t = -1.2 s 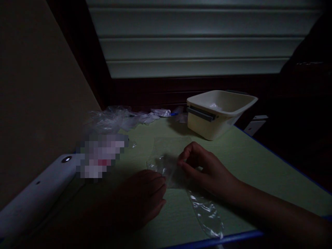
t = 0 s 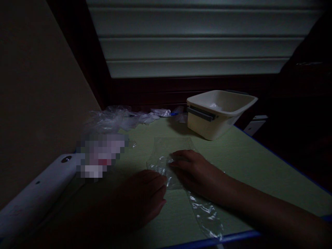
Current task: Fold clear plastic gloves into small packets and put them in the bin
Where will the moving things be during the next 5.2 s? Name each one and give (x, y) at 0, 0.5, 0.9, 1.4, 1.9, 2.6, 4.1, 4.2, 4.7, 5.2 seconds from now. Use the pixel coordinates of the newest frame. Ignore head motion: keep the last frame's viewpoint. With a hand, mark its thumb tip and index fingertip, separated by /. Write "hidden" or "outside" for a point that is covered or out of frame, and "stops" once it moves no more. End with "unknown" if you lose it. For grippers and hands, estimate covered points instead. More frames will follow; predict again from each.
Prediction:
left hand: (163, 196)/(163, 198) (163, 193)/(169, 192) (162, 195)/(165, 194) (163, 193)/(165, 195) (163, 193)/(167, 194) (161, 188)/(159, 193) (151, 191)/(159, 195) stops
right hand: (177, 171)/(168, 168) (176, 171)/(169, 169) (175, 179)/(166, 174) (174, 175)/(168, 176) (174, 180)/(167, 176) (174, 176)/(172, 177) (173, 209)/(166, 197) (174, 219)/(167, 201) (174, 226)/(167, 203) (176, 198)/(170, 203)

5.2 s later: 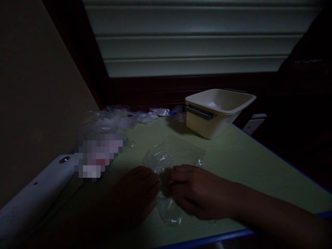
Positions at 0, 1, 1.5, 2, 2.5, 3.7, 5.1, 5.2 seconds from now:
clear plastic glove: (169, 172) (170, 169) (170, 169) (170, 169) (170, 168) (170, 168) stops
left hand: (149, 191)/(157, 193) (150, 191)/(156, 195) (152, 191)/(156, 195) (160, 194)/(158, 194) (161, 195)/(157, 195) (159, 195)/(157, 195) stops
right hand: (174, 198)/(168, 202) (176, 180)/(173, 182) (174, 178)/(174, 181) (174, 175)/(174, 178) (177, 175)/(177, 178) (172, 177)/(177, 179) (168, 187)/(163, 187) (168, 187)/(162, 184)

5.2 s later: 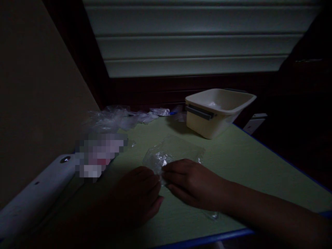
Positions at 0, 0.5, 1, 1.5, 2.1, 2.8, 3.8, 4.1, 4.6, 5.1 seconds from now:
clear plastic glove: (170, 165) (170, 165) (170, 165) (170, 165) (171, 164) (171, 168) (169, 173) stops
left hand: (159, 194)/(158, 193) (158, 193)/(159, 193) (159, 194)/(158, 193) (162, 194)/(160, 193) (159, 193)/(159, 194) (159, 193)/(160, 191) (154, 180)/(152, 186) (157, 182)/(158, 183) (159, 189)/(160, 188) (159, 189)/(158, 190)
right hand: (168, 187)/(162, 183) (168, 187)/(163, 185) (168, 186)/(160, 179) (166, 191)/(160, 175) (165, 193)/(156, 176) (167, 177)/(166, 177) (170, 174)/(175, 185) (169, 182)/(168, 184) (179, 230)/(169, 208) (182, 227)/(175, 217)

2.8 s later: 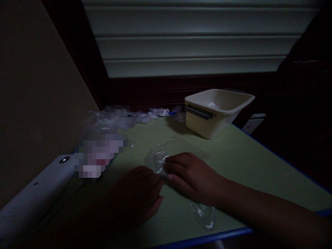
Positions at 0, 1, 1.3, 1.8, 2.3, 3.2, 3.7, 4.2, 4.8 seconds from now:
left hand: (158, 193)/(159, 191) (154, 180)/(152, 186) (157, 182)/(158, 183) (158, 189)/(160, 188) (159, 188)/(158, 189) stops
right hand: (166, 177)/(166, 176) (170, 174)/(175, 185) (168, 182)/(167, 183) (178, 230)/(169, 208) (181, 226)/(175, 217) (176, 189)/(174, 197) (174, 181)/(173, 187) (179, 185)/(175, 192) (178, 185)/(170, 188)

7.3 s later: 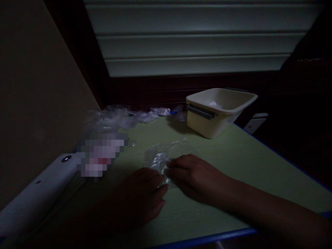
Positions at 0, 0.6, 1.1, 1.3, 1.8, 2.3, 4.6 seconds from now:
clear plastic glove: (168, 161) (167, 162) (169, 164) (169, 164) (169, 164) (170, 165) (167, 168)
left hand: (161, 195)/(164, 195) (163, 196)/(165, 193) (162, 199)/(164, 195) (162, 198)/(166, 193) (161, 193)/(161, 192) (165, 196)/(167, 193) (158, 183)/(153, 182)
right hand: (173, 179)/(168, 178) (174, 176)/(166, 171) (181, 163)/(177, 165) (185, 159)/(182, 163) (186, 179)/(186, 177) (195, 194)/(185, 185) (183, 172)/(178, 178)

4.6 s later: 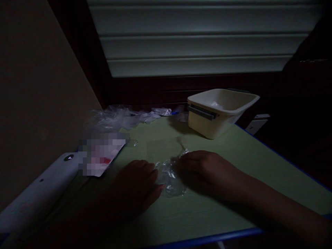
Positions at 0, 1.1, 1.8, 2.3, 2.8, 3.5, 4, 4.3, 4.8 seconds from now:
clear plastic glove: (168, 168) (170, 178) (172, 178) (172, 178) (173, 179) (174, 180) (177, 184) (177, 185) (177, 180)
left hand: (159, 182)/(155, 181) (162, 190)/(158, 186) (162, 190)/(160, 184) (162, 188)/(164, 179) (160, 188)/(166, 177) (151, 169)/(153, 160) (151, 172)/(154, 169) (152, 171)/(155, 164) (148, 157)/(143, 146)
right hand: (185, 172)/(180, 178) (185, 151)/(181, 153) (182, 151)/(177, 144) (176, 160)/(173, 145) (172, 170)/(170, 147) (183, 148)/(180, 149) (181, 155)/(183, 158) (182, 155)/(183, 158) (181, 149)/(186, 151)

